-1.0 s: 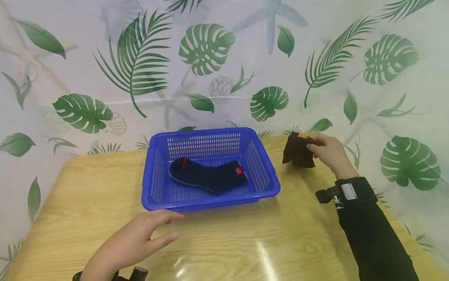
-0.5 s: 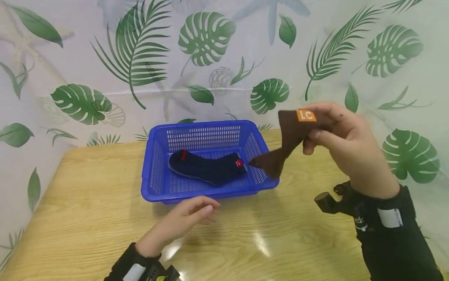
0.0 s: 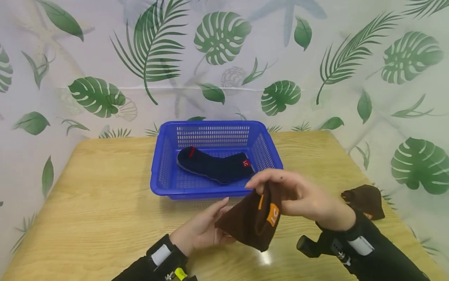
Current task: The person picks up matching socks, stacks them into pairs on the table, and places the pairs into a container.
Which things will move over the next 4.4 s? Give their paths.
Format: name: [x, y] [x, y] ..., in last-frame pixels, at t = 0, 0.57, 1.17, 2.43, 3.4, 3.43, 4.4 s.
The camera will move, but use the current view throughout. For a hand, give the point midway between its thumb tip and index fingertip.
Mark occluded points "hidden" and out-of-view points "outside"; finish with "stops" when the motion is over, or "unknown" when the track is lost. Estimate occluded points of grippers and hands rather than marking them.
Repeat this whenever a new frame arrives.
brown sock with orange logo: [253, 219] [230, 223] [222, 233] [223, 221] stops
left hand: [242, 200] [208, 204] [196, 208] [215, 229] [196, 226] stops
right hand: [267, 194] [273, 207] [258, 205] [243, 232] unknown

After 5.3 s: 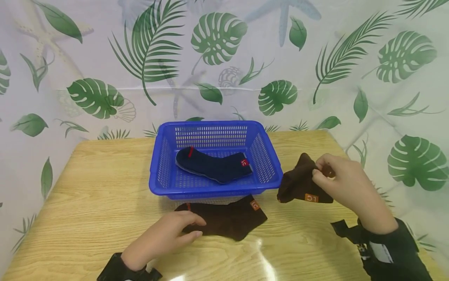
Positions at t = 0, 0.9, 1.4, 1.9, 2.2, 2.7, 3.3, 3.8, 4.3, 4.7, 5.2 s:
brown sock with orange logo: [302, 182] [228, 228] [219, 216] [222, 221] [233, 213] [222, 212] [220, 216] [219, 217] [219, 218] [219, 217] [218, 221]
left hand: [212, 220] [228, 210] [224, 198] [234, 210] [227, 219] [198, 198] [199, 195] [196, 198] [196, 198] [191, 204] [189, 208]
right hand: [315, 170] [243, 202] [230, 214] [244, 200] [261, 187] [268, 197] [261, 201] [261, 202] [262, 202] [261, 202] [260, 205]

